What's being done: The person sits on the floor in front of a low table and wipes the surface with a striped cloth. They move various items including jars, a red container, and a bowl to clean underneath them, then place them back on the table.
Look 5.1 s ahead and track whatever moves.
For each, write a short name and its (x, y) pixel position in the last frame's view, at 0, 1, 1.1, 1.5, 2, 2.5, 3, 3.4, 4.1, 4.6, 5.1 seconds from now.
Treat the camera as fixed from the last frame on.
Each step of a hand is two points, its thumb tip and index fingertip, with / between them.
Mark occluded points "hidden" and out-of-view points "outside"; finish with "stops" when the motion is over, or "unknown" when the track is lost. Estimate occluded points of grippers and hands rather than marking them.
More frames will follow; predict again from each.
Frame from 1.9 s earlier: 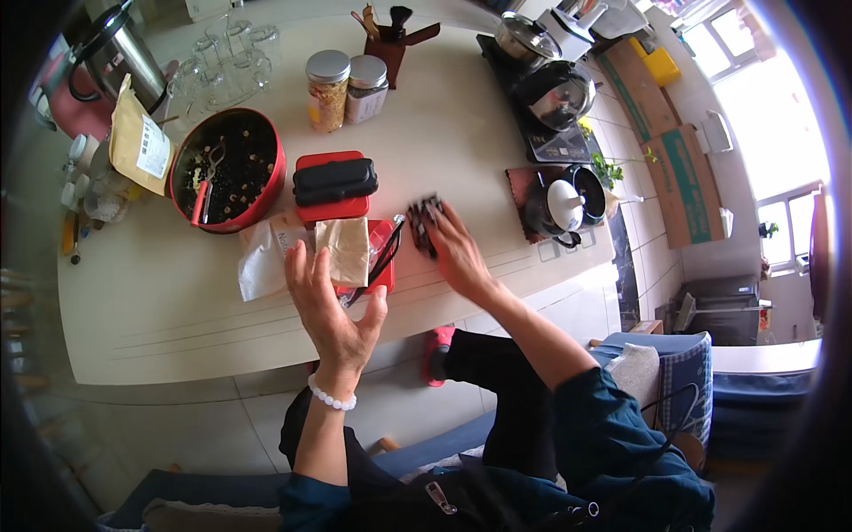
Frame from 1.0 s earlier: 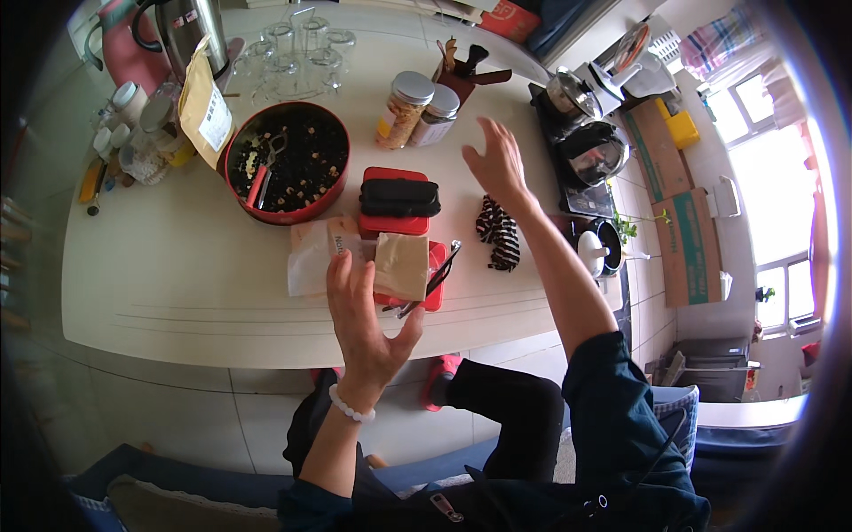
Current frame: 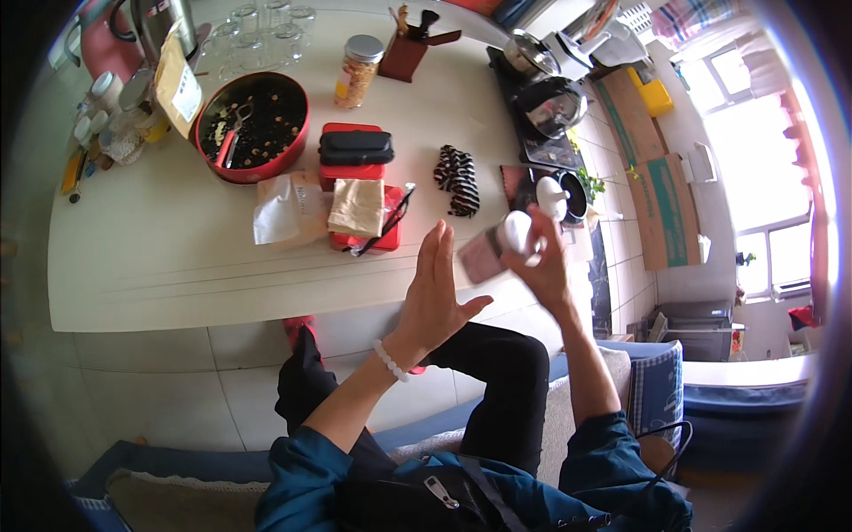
black and white striped cloth: (457, 180) (445, 191) (452, 214) (447, 263) (474, 319) (474, 398) (461, 400) (428, 391) (448, 440) (441, 424) (432, 420)
square jar of dark tea leaves: (497, 247) (467, 265) (473, 268) (450, 322) (449, 478) (475, 498) (469, 485) (470, 490) (424, 498) (424, 500) (430, 491)
left hand: (486, 298)/(451, 229) (467, 297)/(448, 248) (471, 298)/(453, 251) (449, 342)/(423, 298) (452, 469)/(418, 453) (469, 494)/(450, 477) (468, 490)/(443, 455) (468, 499)/(447, 461) (417, 521)/(395, 462) (420, 519)/(397, 466) (421, 517)/(399, 456)
right hand: (505, 258)/(529, 211) (439, 215)/(446, 185) (442, 244)/(455, 211) (450, 283)/(444, 267) (491, 319)/(476, 306) (519, 379)/(477, 379) (474, 413)/(461, 396) (448, 392)/(437, 376) (470, 397)/(446, 378) (464, 401)/(460, 400) (467, 429)/(446, 394)

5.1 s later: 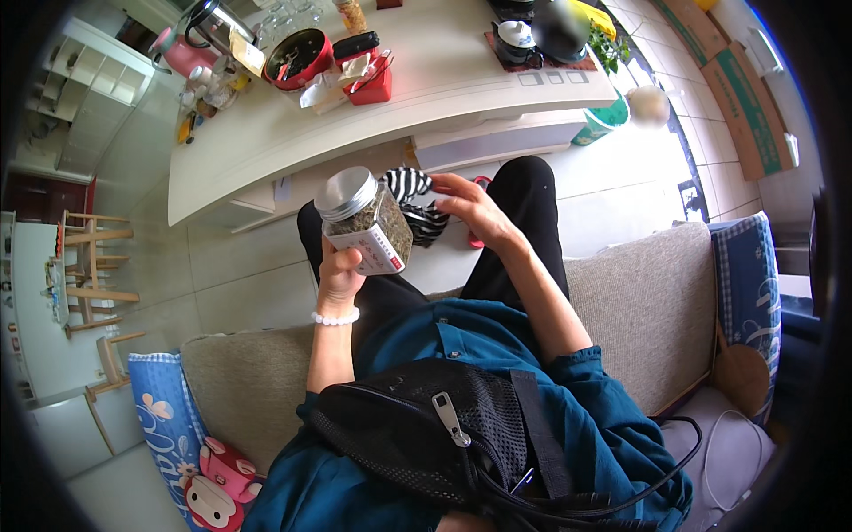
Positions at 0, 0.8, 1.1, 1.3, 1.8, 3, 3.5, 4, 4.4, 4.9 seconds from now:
black and white striped cloth: (417, 203) (465, 179) (452, 168) (406, 202) (401, 195) (426, 169) (448, 187) (451, 213) (447, 234) (476, 137)
square jar of dark tea leaves: (365, 221) (395, 199) (410, 202) (413, 238) (412, 229) (420, 215) (416, 204) (407, 224) (423, 184) (435, 22)
left hand: (356, 253)/(357, 201) (405, 221)/(391, 191) (426, 233)/(402, 189) (425, 254)/(420, 205) (435, 251)/(414, 206) (438, 228)/(415, 202) (433, 227)/(398, 193) (400, 223)/(407, 200) (451, 217)/(406, 166) (450, 39)/(424, 23)
right hand: (438, 203)/(426, 178) (476, 160)/(464, 166) (465, 182)/(444, 164) (424, 237)/(399, 186) (411, 219)/(411, 194) (447, 171)/(417, 178) (455, 188)/(436, 186) (450, 181)/(417, 194) (445, 182)/(421, 184) (490, 107)/(470, 114)

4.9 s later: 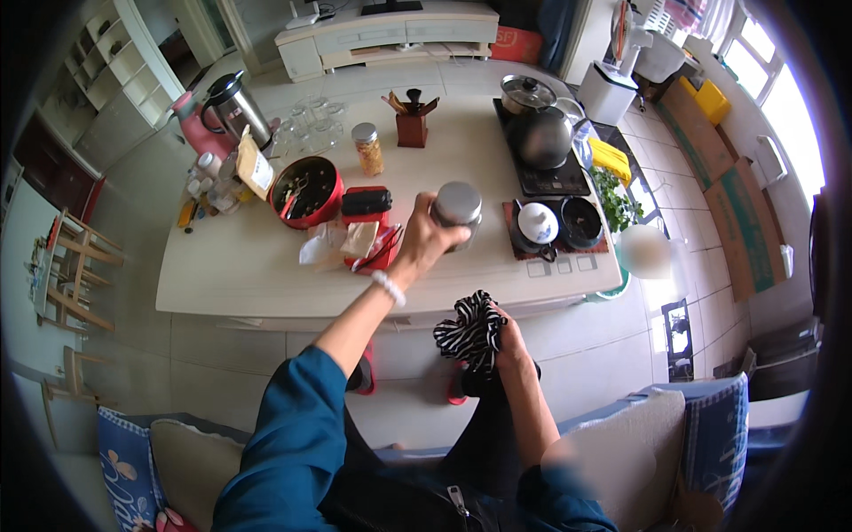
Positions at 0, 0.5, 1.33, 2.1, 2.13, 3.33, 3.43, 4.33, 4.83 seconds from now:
black and white striped cloth: (470, 332) (456, 295) (455, 290) (460, 282) (463, 280) (450, 382) (452, 385) (433, 387) (438, 390)
square jar of dark tea leaves: (455, 213) (466, 156) (465, 146) stops
round jar with yellow contents: (367, 149) (367, 149) (367, 149) (374, 131) (381, 130) (430, 391) (429, 390) (408, 386) (406, 384)
left hand: (467, 232)/(442, 201) (476, 165)/(461, 144) (411, 143)/(395, 149) (391, 134)/(374, 121) (400, 142)/(383, 124) (438, 414)/(421, 378) (435, 417)/(425, 380) (409, 392)/(397, 353) (404, 404)/(408, 378)
right hand: (490, 302)/(469, 306) (473, 270)/(461, 276) (480, 264)/(468, 269) (487, 263)/(473, 263) (493, 262)/(478, 260) (461, 367)/(440, 355) (459, 373)/(438, 358) (442, 397)/(424, 364) (422, 409)/(426, 374)

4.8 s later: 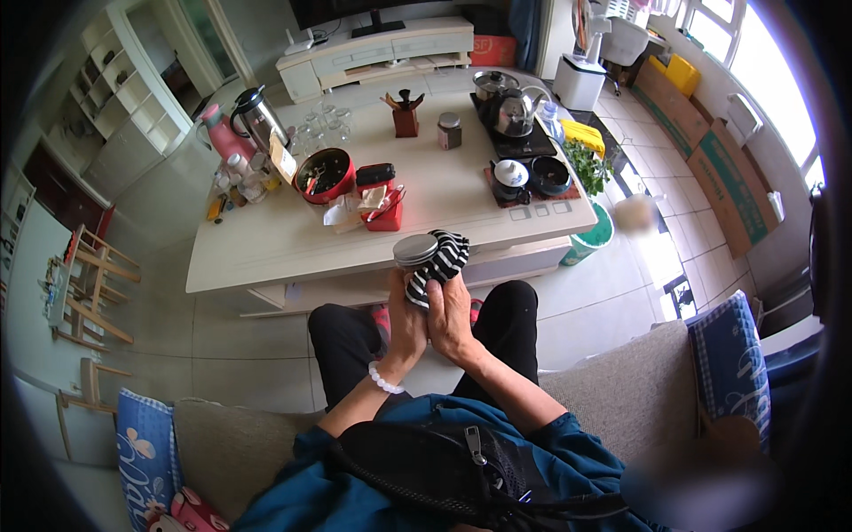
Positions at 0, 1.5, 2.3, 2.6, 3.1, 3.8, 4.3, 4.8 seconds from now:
black and white striped cloth: (441, 263) (438, 292) (458, 234) (459, 232) (457, 231) (457, 232) (476, 179) (437, 205)
round jar with yellow contents: (417, 270) (431, 223) (425, 129) (433, 121) stops
wooden tea utensil holder: (406, 121) (406, 121) (406, 121) (406, 121) (406, 121) (404, 125) (408, 128) (420, 227)
left hand: (416, 278)/(418, 264) (450, 236)/(425, 214) (435, 136)/(420, 126) (439, 133)/(429, 121) (410, 129)/(389, 128) (403, 117)/(388, 121) (384, 129)/(379, 120) (422, 241)/(407, 205)
right hand: (430, 278)/(430, 254) (447, 256)/(432, 257) (463, 222)/(458, 223) (465, 219)/(459, 220) (463, 216)/(457, 216) (464, 217)/(458, 217) (478, 186)/(471, 176) (441, 204)/(431, 201)

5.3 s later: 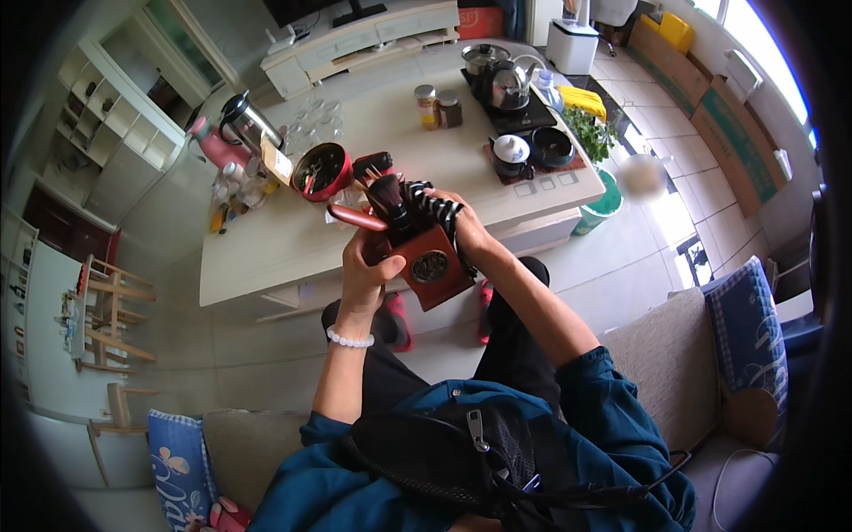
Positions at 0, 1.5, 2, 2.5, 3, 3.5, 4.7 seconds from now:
black and white striped cloth: (434, 210) (447, 247) (402, 198) (433, 215) (450, 227) (466, 219) (462, 212)
wooden tea utensil holder: (427, 261) (419, 233) (399, 225) (400, 199) (429, 194) (432, 145) (407, 124)
left hand: (403, 253)/(391, 217) (410, 239)/(390, 203) (399, 222)/(381, 193) (393, 197)/(363, 183) (430, 197)/(396, 172) (431, 144)/(418, 130) (397, 128)/(386, 105)
right hand: (430, 200)/(416, 196) (442, 199)/(429, 203) (409, 202)/(406, 185) (418, 248)/(417, 229) (464, 199)/(438, 198) (475, 197)/(466, 203) (465, 194)/(464, 207)

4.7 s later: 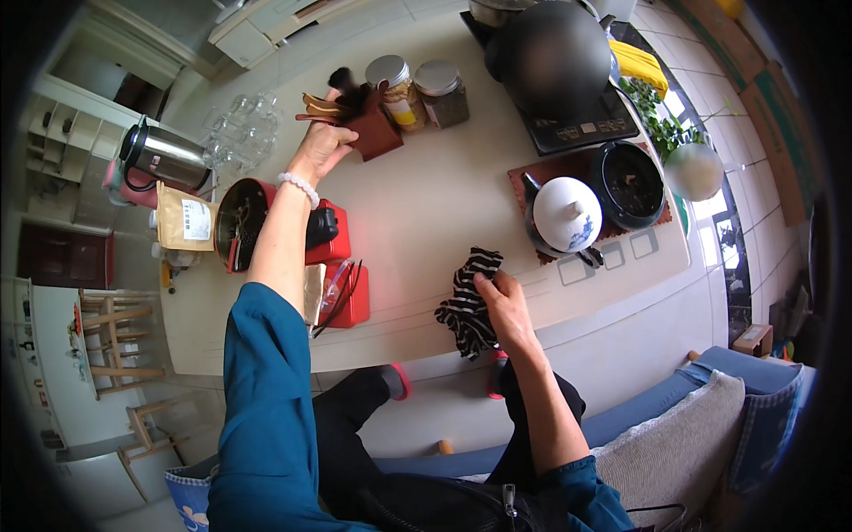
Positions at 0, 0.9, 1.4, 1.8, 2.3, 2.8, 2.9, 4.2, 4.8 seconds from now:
red square tin: (329, 235) (329, 235) (329, 235) (329, 235) (328, 234) (360, 202) (375, 194) (395, 172) (391, 169)
black glasses case: (319, 227) (319, 227) (319, 227) (319, 227) (319, 226) (356, 183) (373, 174) (387, 154) (389, 152)
left hand: (355, 134)/(336, 91) (299, 262)/(293, 204) (303, 255)/(313, 193) (311, 261)/(311, 195) (326, 256)/(319, 190) (363, 213)/(348, 159) (377, 204)/(357, 149) (387, 191)/(357, 146) (383, 173)/(367, 144)

